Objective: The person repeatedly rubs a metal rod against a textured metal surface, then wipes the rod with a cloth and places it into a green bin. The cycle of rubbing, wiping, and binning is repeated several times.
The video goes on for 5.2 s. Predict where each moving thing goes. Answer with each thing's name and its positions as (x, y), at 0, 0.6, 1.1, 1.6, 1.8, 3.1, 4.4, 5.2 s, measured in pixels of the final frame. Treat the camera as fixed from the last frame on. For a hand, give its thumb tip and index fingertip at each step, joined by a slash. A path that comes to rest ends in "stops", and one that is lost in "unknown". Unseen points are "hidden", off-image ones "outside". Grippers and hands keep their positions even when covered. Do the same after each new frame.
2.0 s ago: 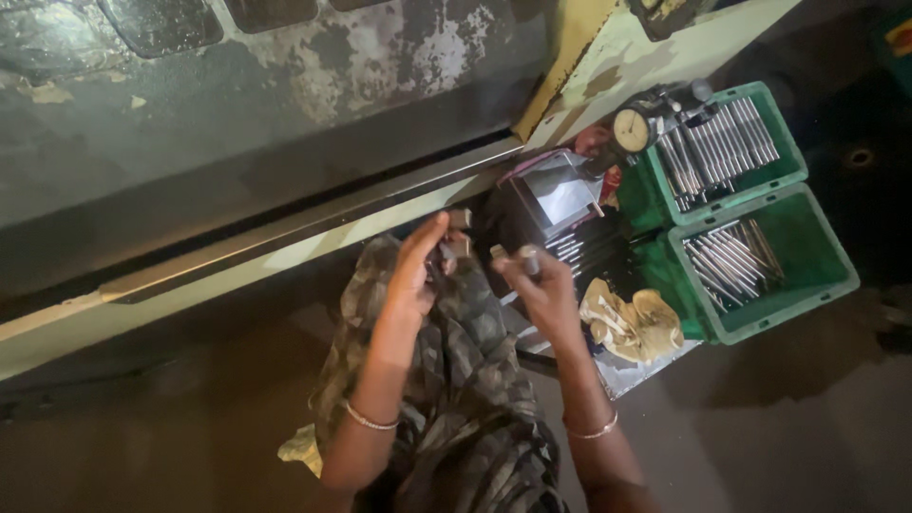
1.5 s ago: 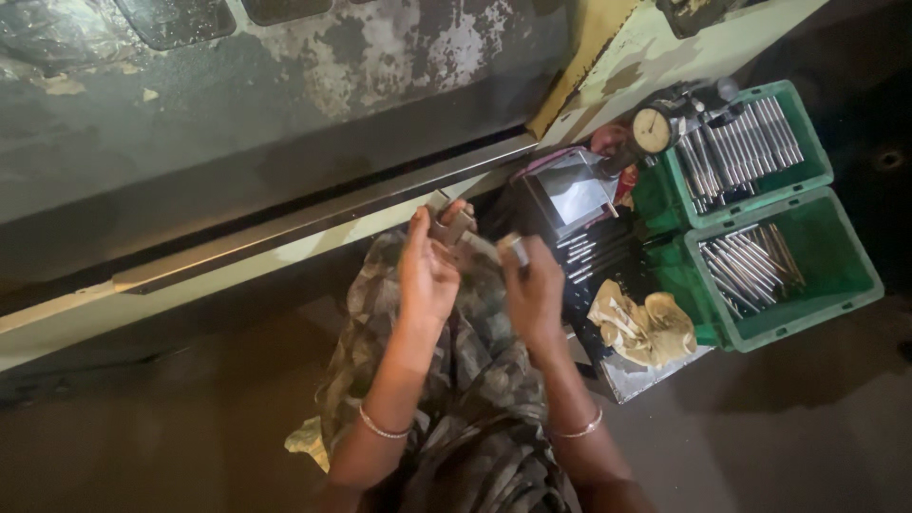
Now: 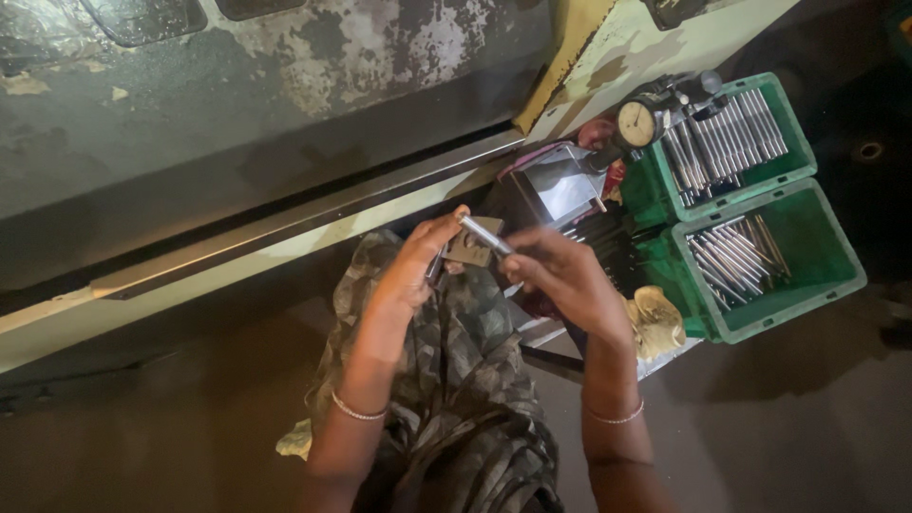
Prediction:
shiny steel rod: (492, 238) (496, 252) (503, 221) (462, 248) (482, 249) (575, 207) (588, 184) (599, 167)
flat notched metal gauge: (475, 244) (484, 249) (477, 259) (461, 232) (467, 231) (529, 225) hidden hidden
left hand: (458, 215)/(470, 230) (477, 215)/(488, 237) (469, 226)/(483, 239) (427, 196)/(460, 214) (435, 203)/(465, 223) (508, 192)/(518, 182) (503, 203)/(499, 197) (512, 210)/(512, 207)
right hand: (511, 262)/(502, 248) (496, 275)/(496, 261) (496, 235)/(498, 244) (447, 265)/(466, 243) (462, 263)/(478, 239) (553, 217)/(566, 223) (562, 191)/(573, 184) (568, 181)/(574, 179)

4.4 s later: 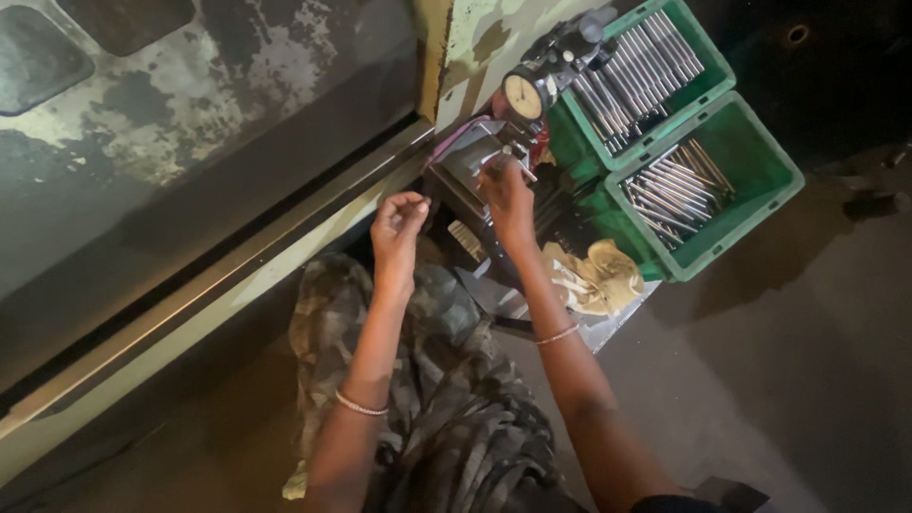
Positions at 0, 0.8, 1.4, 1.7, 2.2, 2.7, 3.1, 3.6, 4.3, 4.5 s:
shiny steel rod: (496, 167) (504, 147) (503, 138) (504, 137) (502, 210) (610, 99) (608, 95) (609, 110) (601, 118) (601, 118)
left hand: (423, 205)/(419, 199) (434, 209)/(434, 206) (438, 213)/(439, 209) (440, 213)/(442, 209) (465, 190)/(474, 183) (512, 186)/(522, 181) (518, 193)/(527, 189) (552, 203)/(558, 204) (552, 210)/(559, 209) (555, 215)/(562, 214)
right hand: (484, 175)/(493, 165) (488, 163)/(493, 159) (488, 154)/(492, 150) (489, 153)/(497, 149) (490, 204)/(496, 199) (607, 121)/(615, 112) (601, 108)/(616, 82) (622, 104)/(629, 98) (688, 86)/(667, 84) (660, 83)/(643, 85)

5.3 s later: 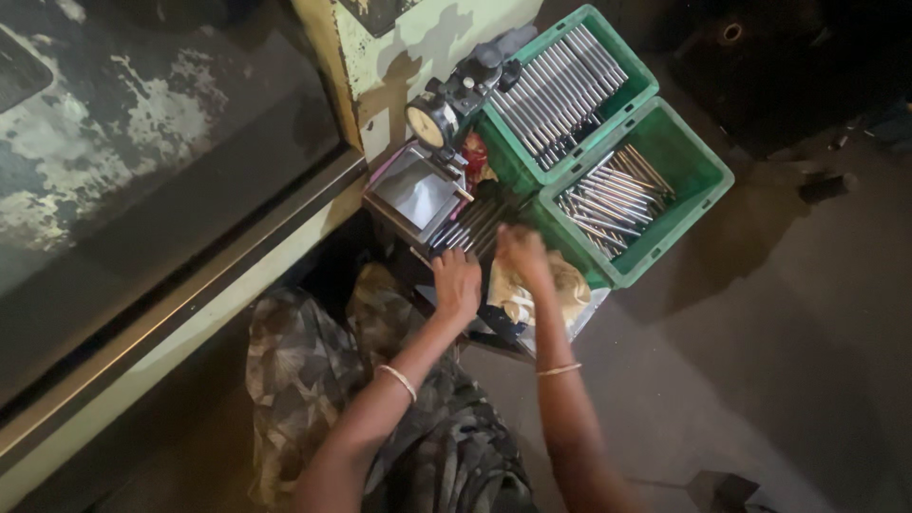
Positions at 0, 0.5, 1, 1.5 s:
dark metal rod: (499, 228) (491, 229) (480, 243) (237, 194)
left hand: (471, 275)/(469, 265) (494, 253)/(492, 242) (460, 261)/(473, 249) (67, 223)/(52, 184)
right hand: (501, 224)/(500, 246) (496, 228)/(487, 241) (500, 233)/(482, 239) (214, 174)/(168, 155)

